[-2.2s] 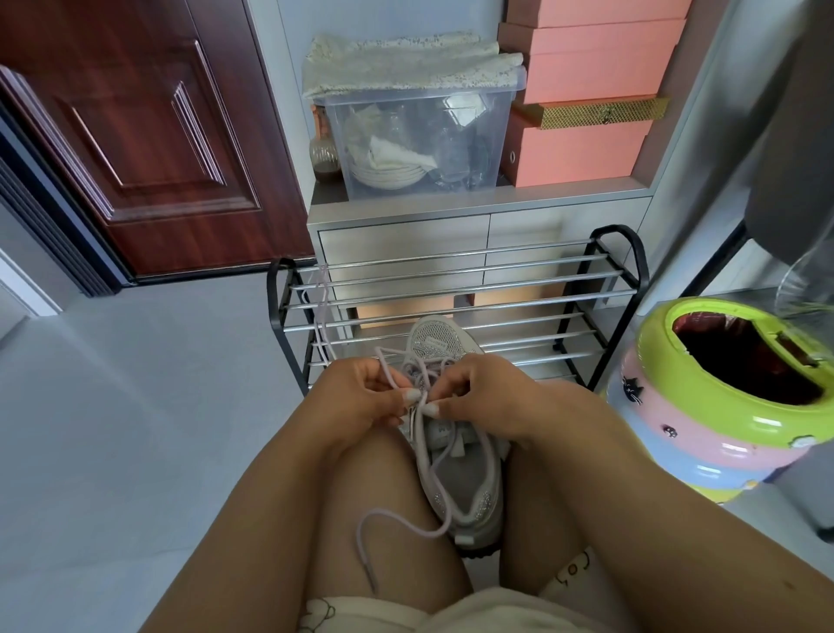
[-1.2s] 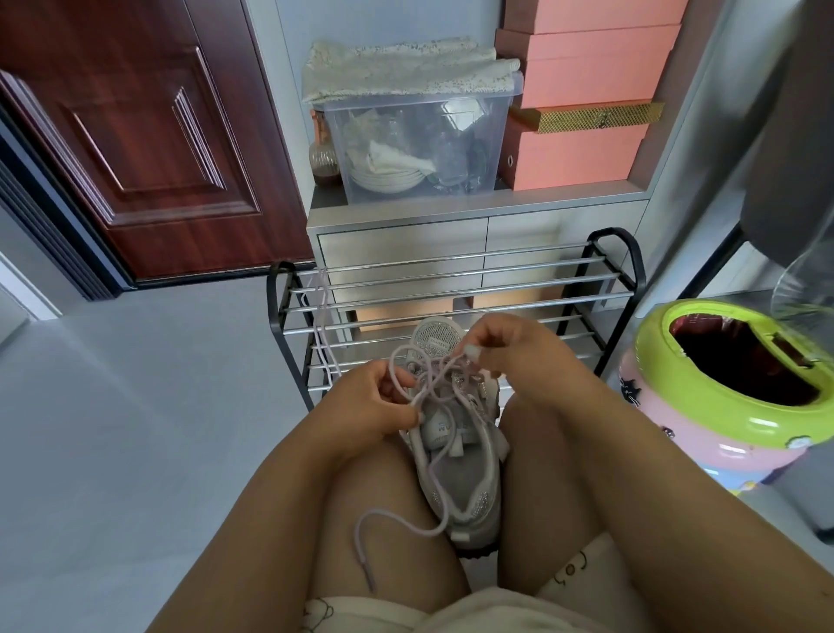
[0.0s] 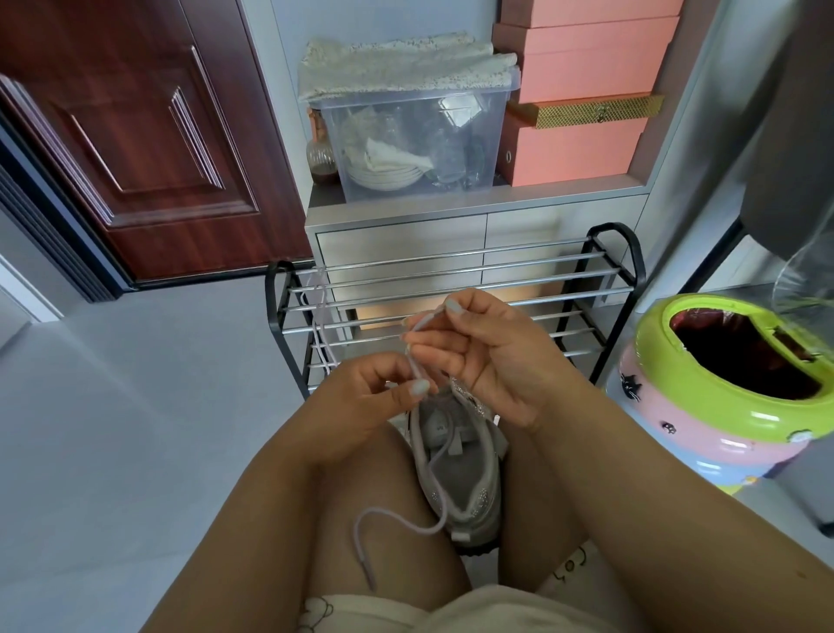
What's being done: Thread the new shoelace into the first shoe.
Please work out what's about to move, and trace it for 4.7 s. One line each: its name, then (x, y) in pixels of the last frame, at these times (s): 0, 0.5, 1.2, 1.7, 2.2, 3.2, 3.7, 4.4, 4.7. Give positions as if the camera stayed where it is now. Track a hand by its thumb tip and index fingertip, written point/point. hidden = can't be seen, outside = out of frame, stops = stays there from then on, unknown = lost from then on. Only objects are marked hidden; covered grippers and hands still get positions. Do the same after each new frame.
pale pink shoelace: (424, 378) (421, 407) (449, 390) (440, 377) stops
left hand: (432, 385)/(433, 390) (399, 396)/(404, 432) (481, 376)/(478, 394) (444, 307)/(457, 324) (464, 382)/(464, 412) (453, 394)/(471, 407) (463, 401)/(467, 400) (459, 381)/(475, 401) (445, 382)/(473, 400)
right hand: (443, 305)/(438, 316) (408, 415)/(411, 481) (505, 261)/(460, 295) (452, 366)/(459, 371) (461, 358)/(462, 356) (448, 377)/(481, 382) (449, 377)/(482, 384) (442, 360)/(478, 385) (462, 401)/(475, 392)

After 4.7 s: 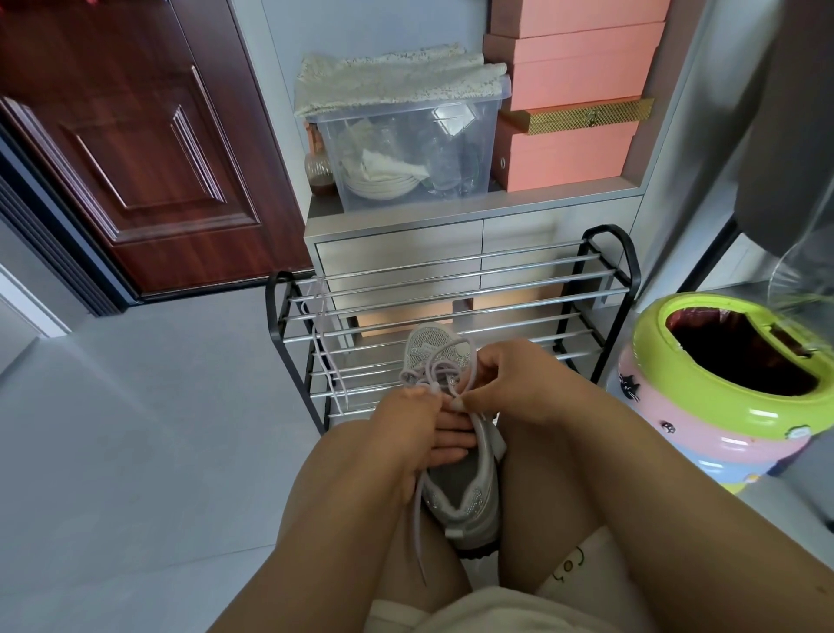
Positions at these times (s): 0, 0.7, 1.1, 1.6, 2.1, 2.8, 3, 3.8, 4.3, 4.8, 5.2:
pale pink shoelace: (440, 382) (444, 382) (440, 398) (443, 386) (442, 399) (437, 399) (435, 397) (435, 401) (442, 400) stops
gray mesh sneaker: (461, 441) (462, 439) (454, 438) (457, 440) (456, 439) (448, 431) stops
left hand: (440, 386)/(467, 403) (462, 402)/(471, 419) (438, 413)/(427, 428) (467, 416)/(455, 437) (457, 445)/(452, 454) (424, 377)/(420, 393) (422, 391)/(417, 401) (436, 371)/(422, 391) (429, 387)/(426, 398) (433, 386)/(427, 395) (424, 388)/(424, 397)
right hand: (456, 404)/(470, 395) (478, 401)/(472, 399) (474, 406)/(464, 388) (452, 374)/(461, 386) (461, 390)/(469, 392) (444, 375)/(454, 377) (461, 396)/(465, 389) (437, 379)/(450, 379) (457, 357)/(470, 367) (438, 379)/(445, 378) (472, 343)/(482, 354)

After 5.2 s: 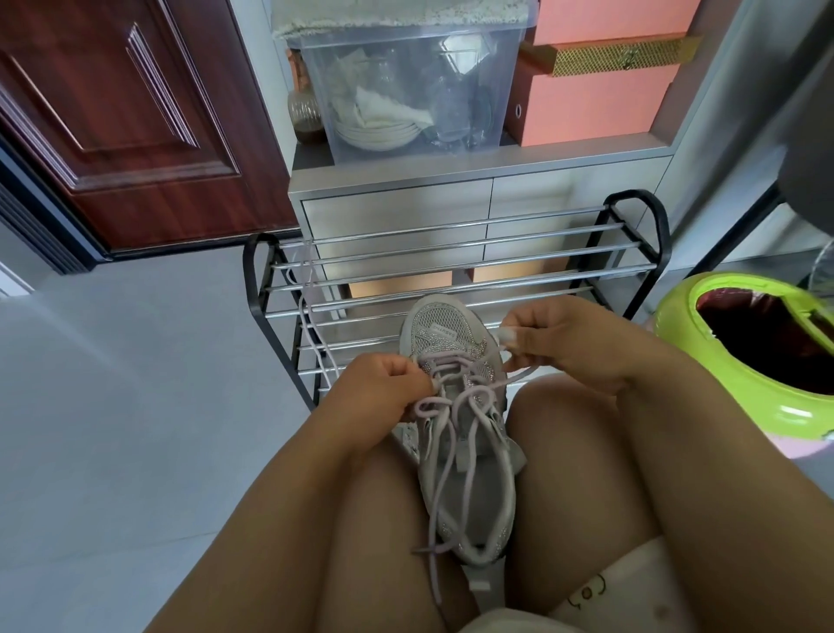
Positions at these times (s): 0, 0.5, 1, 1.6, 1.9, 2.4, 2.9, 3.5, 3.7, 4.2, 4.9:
pale pink shoelace: (456, 402) (449, 398) (444, 396) stops
left hand: (432, 385)/(432, 398) (448, 378)/(439, 391) (410, 369)/(411, 385) (422, 355)/(413, 388) (400, 352)/(415, 370) (433, 365)/(432, 371) (419, 357)/(427, 372) (413, 350)/(420, 348) (420, 350)/(425, 346) (422, 353)/(424, 352) (405, 336)/(421, 355)
right hand: (493, 336)/(505, 351) (455, 372)/(467, 374) (467, 380)/(476, 378) (472, 372)/(483, 372) (458, 355)/(472, 360) (470, 369)/(480, 372) (456, 353)/(473, 374) (454, 369)/(462, 366) (452, 364)/(459, 366) (462, 361)/(467, 363) (447, 351)/(465, 353)

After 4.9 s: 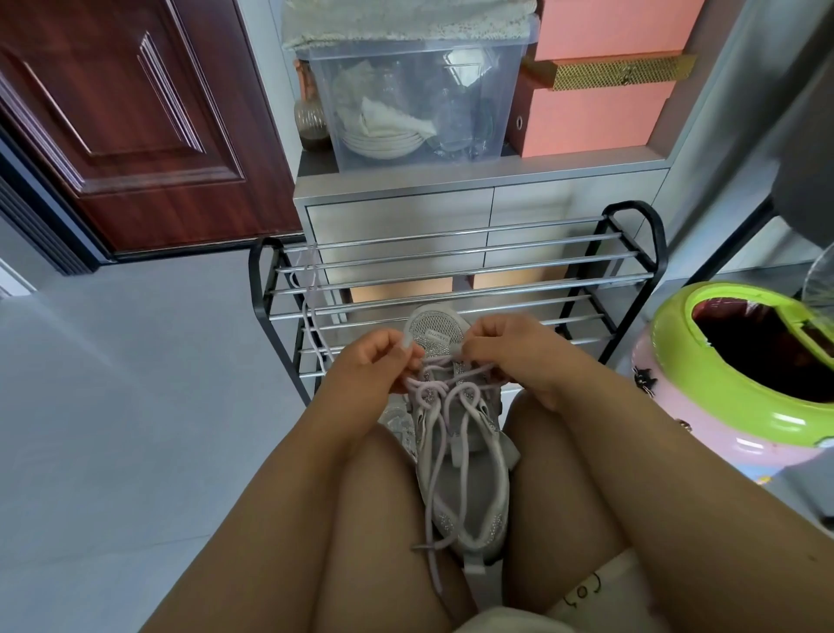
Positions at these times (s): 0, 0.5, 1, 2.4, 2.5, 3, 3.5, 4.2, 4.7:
left hand: (408, 338)/(423, 357) (419, 353)/(415, 387) (414, 346)/(414, 379) (420, 356)/(422, 380) (410, 353)/(414, 374) (415, 349)/(417, 358) (417, 365)/(408, 387) (437, 369)/(432, 388) (409, 351)/(421, 377)
right hand: (448, 354)/(466, 356) (453, 370)/(467, 374) (453, 363)/(466, 374) (469, 364)/(484, 371) (469, 363)/(487, 368) (454, 345)/(464, 346) (465, 384)/(471, 382) (438, 400)/(444, 390) (449, 391)/(458, 379)

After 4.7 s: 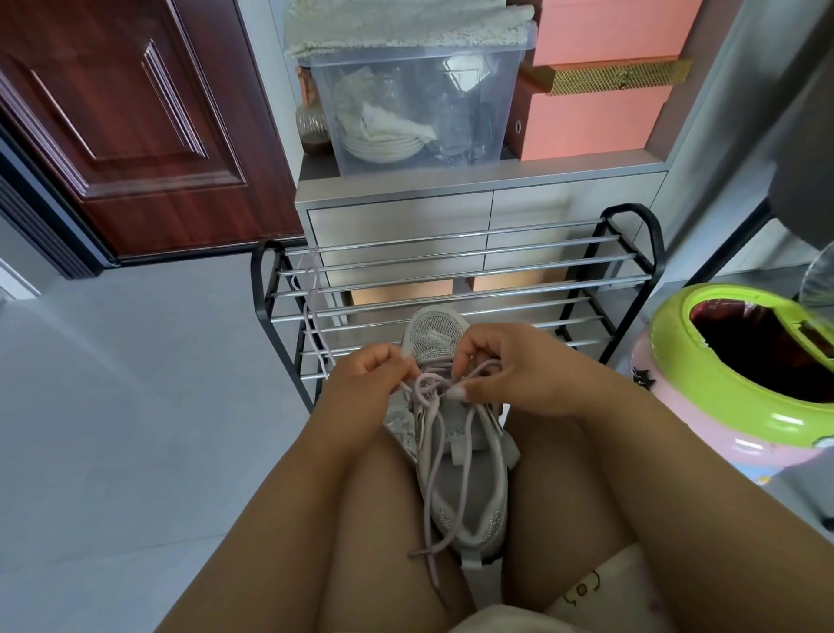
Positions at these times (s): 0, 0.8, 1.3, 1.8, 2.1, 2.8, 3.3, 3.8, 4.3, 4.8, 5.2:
pale pink shoelace: (440, 394) (442, 394) (446, 390) (442, 391) (449, 392) (452, 393) (449, 398) (457, 402) (446, 394) (441, 394) (454, 396)
left hand: (408, 352)/(420, 377) (419, 387)/(416, 388) (422, 379)/(427, 379) (420, 367)/(422, 386) (418, 377)/(424, 388) (409, 334)/(431, 384) (415, 373)/(415, 389) (457, 391)/(438, 412) (408, 330)/(421, 381) (371, 341)/(378, 357) (440, 370)/(408, 399)
right hand: (447, 391)/(456, 379) (451, 384)/(462, 379) (477, 376)/(469, 366) (450, 389)/(461, 382) (466, 364)/(473, 374) (460, 352)/(471, 363) (486, 395)/(481, 399) (481, 347)/(472, 369) (458, 358)/(465, 366) (452, 356)/(466, 375) (452, 361)/(469, 383)

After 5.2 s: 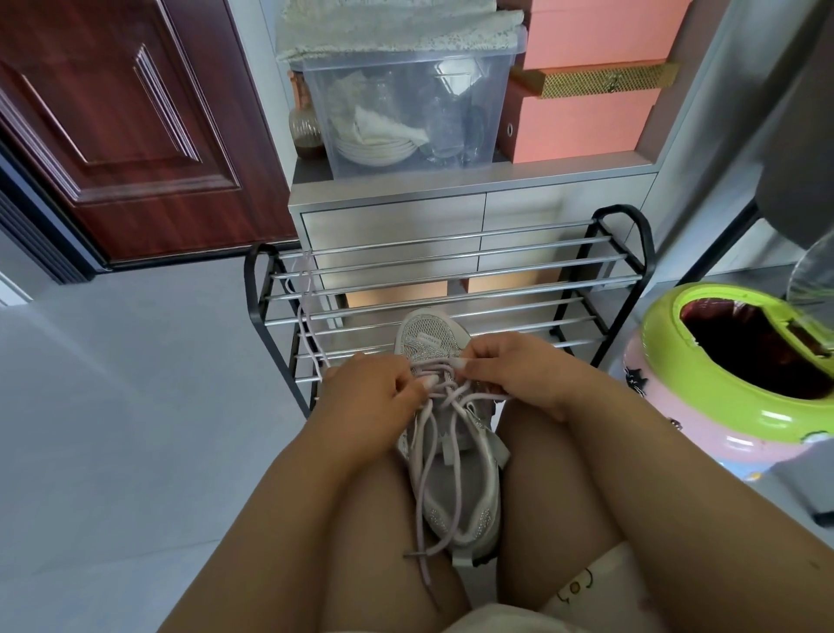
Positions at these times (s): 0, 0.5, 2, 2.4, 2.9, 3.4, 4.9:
pale pink shoelace: (447, 397) (440, 395) (464, 395) (462, 398) (462, 395) (448, 415) (433, 415)
left hand: (433, 371)/(402, 400) (387, 345)/(399, 373) (454, 385)/(451, 394) (460, 396)/(451, 398) (447, 382)/(447, 394) (457, 384)/(412, 417) (413, 332)/(454, 396)
right hand: (444, 362)/(462, 384) (456, 348)/(469, 358) (468, 341)/(478, 346) (429, 364)/(444, 367) (475, 370)/(473, 372) (453, 440)/(458, 400) (449, 401)/(448, 373)

